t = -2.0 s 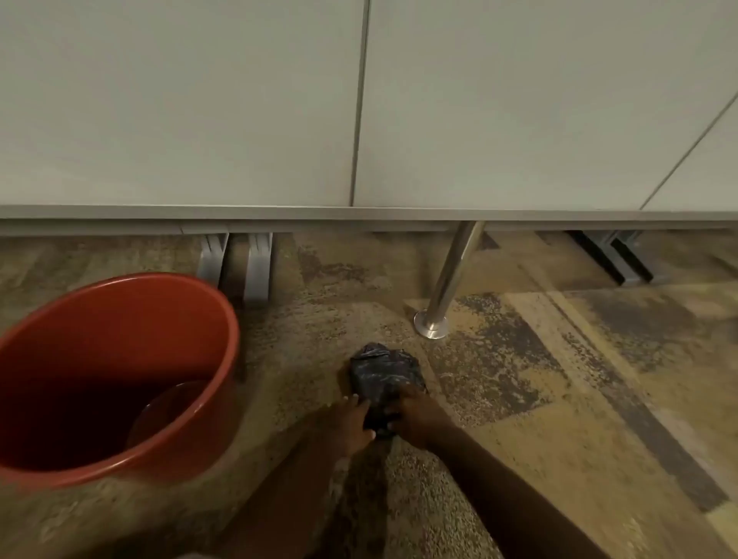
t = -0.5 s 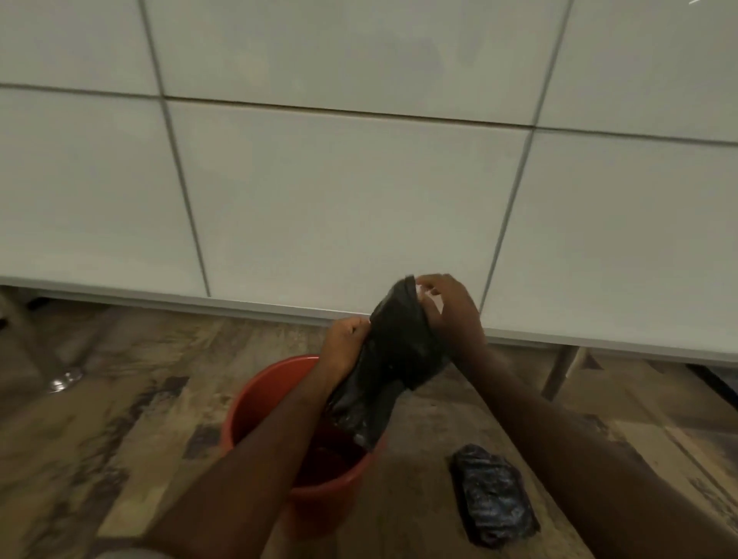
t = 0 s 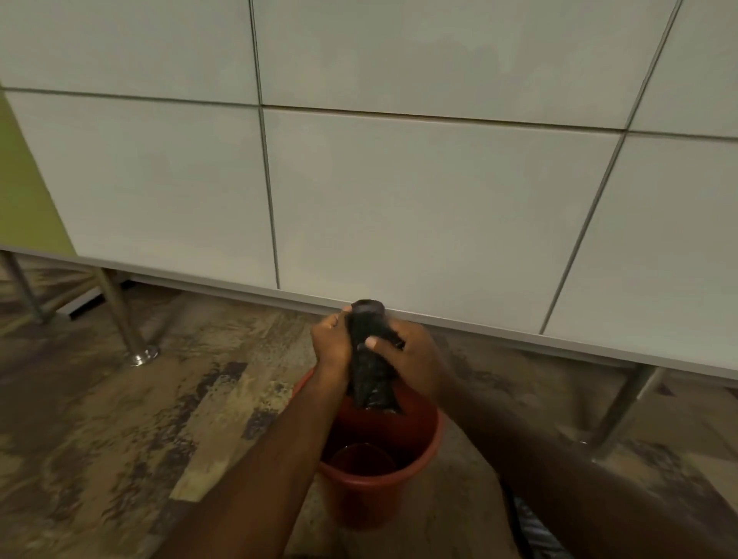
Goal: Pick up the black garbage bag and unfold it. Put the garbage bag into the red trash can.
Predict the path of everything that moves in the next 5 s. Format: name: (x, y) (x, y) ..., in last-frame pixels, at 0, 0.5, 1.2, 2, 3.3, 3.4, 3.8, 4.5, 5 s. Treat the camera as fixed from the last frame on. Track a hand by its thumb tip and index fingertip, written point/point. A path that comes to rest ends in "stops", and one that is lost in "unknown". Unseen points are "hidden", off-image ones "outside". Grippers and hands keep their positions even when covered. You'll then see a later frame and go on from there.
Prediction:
black garbage bag: (371, 355) (358, 367) (339, 393) (350, 361) (360, 324) (356, 330) (367, 389) (349, 406) (339, 411)
left hand: (348, 311)/(360, 319) (297, 342)/(307, 351) (306, 363)/(327, 372) (333, 318)/(331, 325) (293, 236)/(307, 241) (293, 250)/(304, 256) (302, 359)/(312, 366) (304, 378)/(311, 388) (289, 390)/(298, 401)
right hand: (369, 338)/(368, 330) (463, 352)/(457, 352) (341, 403)/(320, 380) (376, 360)/(365, 342) (432, 272)/(426, 283) (435, 297)/(430, 308) (453, 369)/(443, 373) (376, 383)/(384, 362) (382, 372)/(382, 369)

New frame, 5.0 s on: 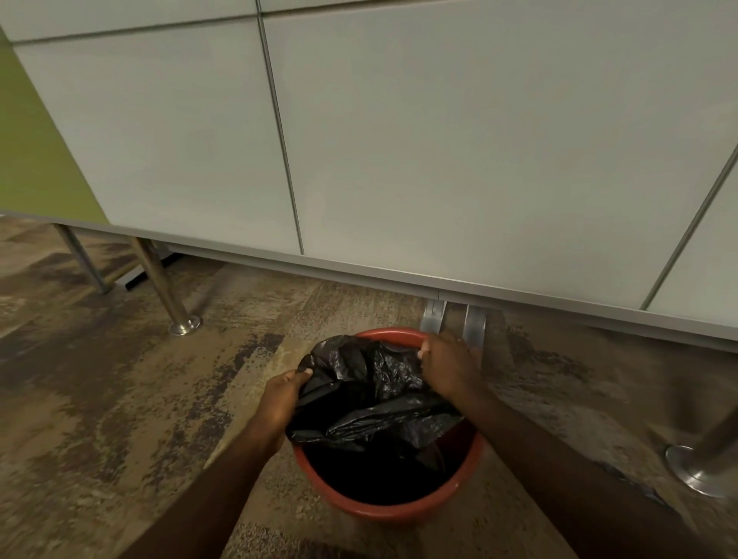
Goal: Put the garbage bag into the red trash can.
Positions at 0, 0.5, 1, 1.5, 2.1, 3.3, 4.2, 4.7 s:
black garbage bag: (369, 398) (365, 389) (377, 408) (400, 407) (405, 411) (405, 412) (398, 400) (404, 404)
red trash can: (387, 432) (371, 465) (388, 467) (405, 447) (406, 440) stops
left hand: (310, 371)/(321, 384) (298, 369)/(296, 389) (301, 437)/(309, 450) (309, 401)/(329, 420) (311, 428)/(342, 436) (362, 469)/(354, 468) (314, 445)/(319, 438) (321, 442)/(328, 446)
right hand: (421, 352)/(421, 349) (436, 340)/(433, 348) (465, 359)/(463, 369) (484, 420)/(477, 387) (516, 410)/(497, 393) (518, 407)/(513, 403) (482, 461)/(474, 466) (499, 456)/(491, 458)

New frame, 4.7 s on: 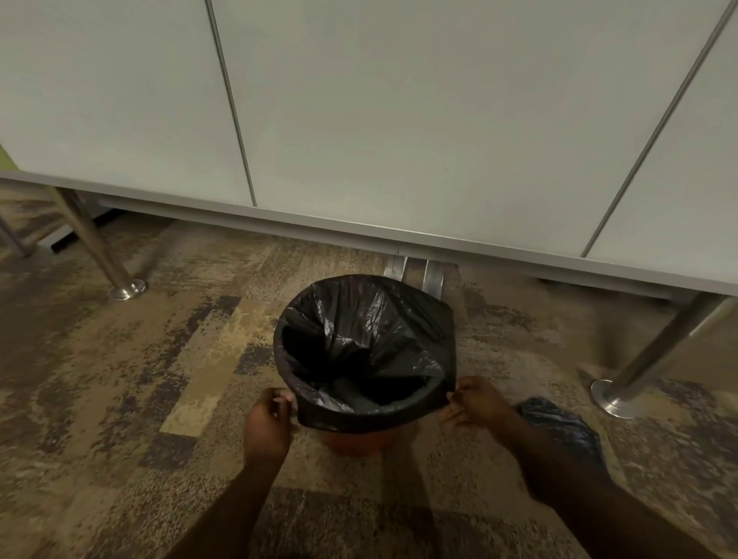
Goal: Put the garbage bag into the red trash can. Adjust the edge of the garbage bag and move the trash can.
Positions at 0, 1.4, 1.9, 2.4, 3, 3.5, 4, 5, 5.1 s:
black garbage bag: (364, 354) (404, 431) (416, 435) (419, 443) (382, 421) (358, 390) (327, 264) outside outside
red trash can: (364, 369) (399, 442) (411, 444) (417, 450) (380, 428) (352, 394) (300, 174) outside outside
left hand: (282, 394)/(290, 398) (321, 397)/(335, 356) (331, 405)/(347, 354) (333, 413)/(345, 361) (294, 395)/(301, 345) (260, 382)/(270, 350) (156, 255)/(178, 223) outside outside
right hand: (452, 395)/(444, 397) (358, 411)/(364, 410) (375, 424)/(383, 423) (371, 430)/(373, 420) (461, 392)/(467, 356) (441, 364)/(437, 361) (447, 231)/(451, 220) (43, 109)/(65, 115) outside/(16, 113)

